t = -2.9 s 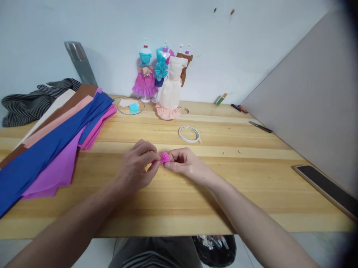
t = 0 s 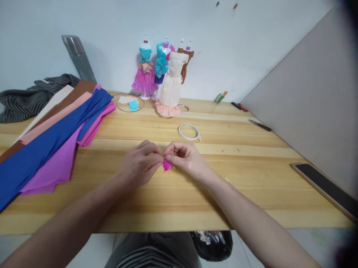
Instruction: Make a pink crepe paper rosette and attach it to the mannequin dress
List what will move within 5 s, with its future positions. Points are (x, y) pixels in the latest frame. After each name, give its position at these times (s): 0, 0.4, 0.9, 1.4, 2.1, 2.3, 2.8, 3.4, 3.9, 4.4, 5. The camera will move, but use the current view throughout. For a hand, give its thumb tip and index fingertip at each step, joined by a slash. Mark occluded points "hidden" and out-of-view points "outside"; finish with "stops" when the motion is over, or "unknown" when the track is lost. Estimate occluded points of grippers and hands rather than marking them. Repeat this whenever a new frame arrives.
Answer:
pink pleated crepe paper rosette: (167, 164) (167, 164) (165, 161) (159, 152) (153, 143) (147, 138) (161, 154) (160, 153) (152, 143) (142, 133) (145, 135)
white tape roll: (189, 132) (189, 132) (189, 132) (189, 132) (190, 128) (191, 127) (173, 121) (160, 130) (166, 133) (159, 132) (157, 132)
left hand: (161, 159)/(162, 166) (163, 160)/(162, 168) (159, 157)/(160, 164) (153, 151)/(154, 157) (153, 146)/(150, 148) (148, 142)/(146, 143) (158, 156)/(157, 154) (155, 154)/(158, 158) (152, 145)/(150, 145) (143, 137)/(140, 139) (145, 139)/(144, 141)
right hand: (161, 159)/(167, 157) (166, 152)/(168, 155) (163, 154)/(163, 152) (205, 135)/(206, 135) (204, 135)/(195, 132) (200, 135)/(195, 136) (173, 140)/(171, 142) (164, 147)/(161, 149) (163, 144)/(160, 142) stops

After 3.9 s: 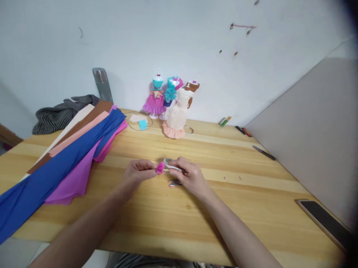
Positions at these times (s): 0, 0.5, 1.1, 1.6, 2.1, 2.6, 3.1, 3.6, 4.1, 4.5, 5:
pink pleated crepe paper rosette: (160, 168) (152, 159) (154, 159) (151, 156) (146, 153) (152, 159) (159, 179) (165, 187) (156, 170) (144, 153) (142, 151)
white tape roll: (173, 165) (170, 170) (167, 166) (163, 165) (163, 172) (167, 168) (170, 164) (174, 160) (172, 165) (168, 165) (157, 174)
left hand: (160, 171)/(158, 170) (154, 164)/(150, 165) (154, 163)/(153, 164) (145, 160)/(149, 163) (141, 156)/(144, 157) (146, 161)/(148, 167) (157, 176)/(156, 184) (164, 186)/(160, 193) (156, 173)/(155, 171) (145, 158)/(142, 156) (143, 155)/(140, 154)
right hand: (169, 169)/(167, 167) (171, 173)/(165, 169) (169, 171)/(165, 168) (162, 170)/(160, 170) (164, 171)/(163, 170) (165, 177)/(165, 180) (171, 168)/(174, 170) (167, 160)/(168, 163) (165, 161)/(166, 163) (164, 164)/(163, 166) (154, 175)/(155, 175)

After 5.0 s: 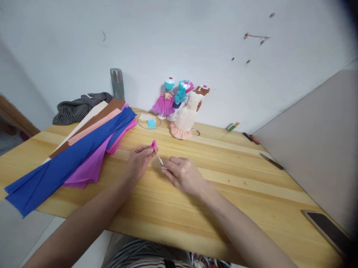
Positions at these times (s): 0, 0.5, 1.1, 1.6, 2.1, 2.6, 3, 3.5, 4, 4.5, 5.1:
pink pleated crepe paper rosette: (154, 145) (157, 146) (173, 168) (172, 168) (165, 164) (165, 162) (167, 164) (166, 164) (165, 168) (163, 171) (166, 160)
left hand: (155, 149)/(151, 148) (154, 149)/(155, 149) (165, 165)/(171, 170) (165, 166)/(169, 170) (163, 162)/(165, 166) (162, 160)/(162, 164) (163, 161)/(165, 165) (164, 163)/(165, 166) (161, 170)/(165, 169) (158, 157)/(158, 160) (166, 162)/(166, 167)
right hand: (163, 168)/(164, 169) (164, 166)/(161, 154) (178, 152)/(172, 157) (171, 170)/(171, 170) (192, 155)/(193, 158) (187, 159)/(193, 162) (182, 156)/(190, 164) (164, 168)/(165, 162) (170, 171)/(171, 172) (168, 173)/(169, 175) (163, 164)/(168, 166)

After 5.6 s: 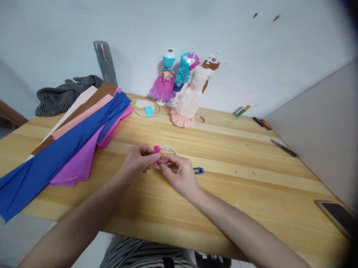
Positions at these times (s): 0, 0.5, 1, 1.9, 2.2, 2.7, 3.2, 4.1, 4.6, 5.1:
pink pleated crepe paper rosette: (158, 154) (153, 155) (150, 158) (152, 160) (152, 158) (152, 159) (153, 159) (157, 159) stops
blue thread snips: (196, 170) (192, 173) (187, 175) (176, 167) (176, 165) (185, 170) (180, 165) (173, 175) stops
left hand: (162, 155)/(157, 160) (156, 156)/(152, 161) (152, 159)/(150, 162) (155, 161)/(153, 166) (155, 160)/(154, 165) (156, 161)/(154, 166) (157, 160)/(155, 163) (161, 162)/(158, 164) stops
right hand: (160, 164)/(154, 163) (170, 160)/(168, 160) (186, 177)/(186, 177) (167, 168)/(165, 167) (171, 167)/(166, 165) (170, 161)/(168, 154) (170, 153)/(163, 154) (162, 157)/(155, 175) (162, 159)/(159, 176) (162, 158)/(158, 175)

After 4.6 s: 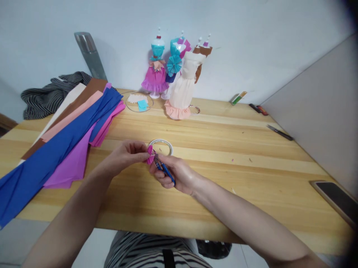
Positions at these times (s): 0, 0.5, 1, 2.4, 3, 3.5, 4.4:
blue thread snips: (164, 168) (164, 168) (157, 166) (170, 156) (163, 166) (163, 169) (162, 164)
right hand: (155, 153)/(153, 170) (154, 152)/(152, 170) (145, 174)/(156, 176) (156, 157)/(157, 161) (159, 156)/(151, 168) (157, 155)/(153, 167) (156, 153)/(158, 168)

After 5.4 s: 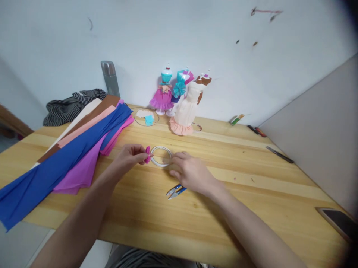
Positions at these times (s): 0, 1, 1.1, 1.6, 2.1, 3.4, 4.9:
pink pleated crepe paper rosette: (148, 155) (153, 162) (153, 163) (159, 165) (160, 168) (165, 164) (168, 166)
white tape roll: (162, 156) (188, 156) stops
left hand: (151, 156)/(149, 160) (157, 164)/(152, 167) (157, 165)/(153, 167) (160, 168)/(158, 173) (163, 170)/(159, 175) (164, 163)/(164, 161) (160, 159)/(162, 155)
right hand: (170, 174)/(167, 169) (190, 164)/(188, 164) (188, 163)/(187, 164) (169, 166)/(169, 168) (164, 168)/(166, 171) (166, 163)/(165, 166) (174, 165)/(168, 168)

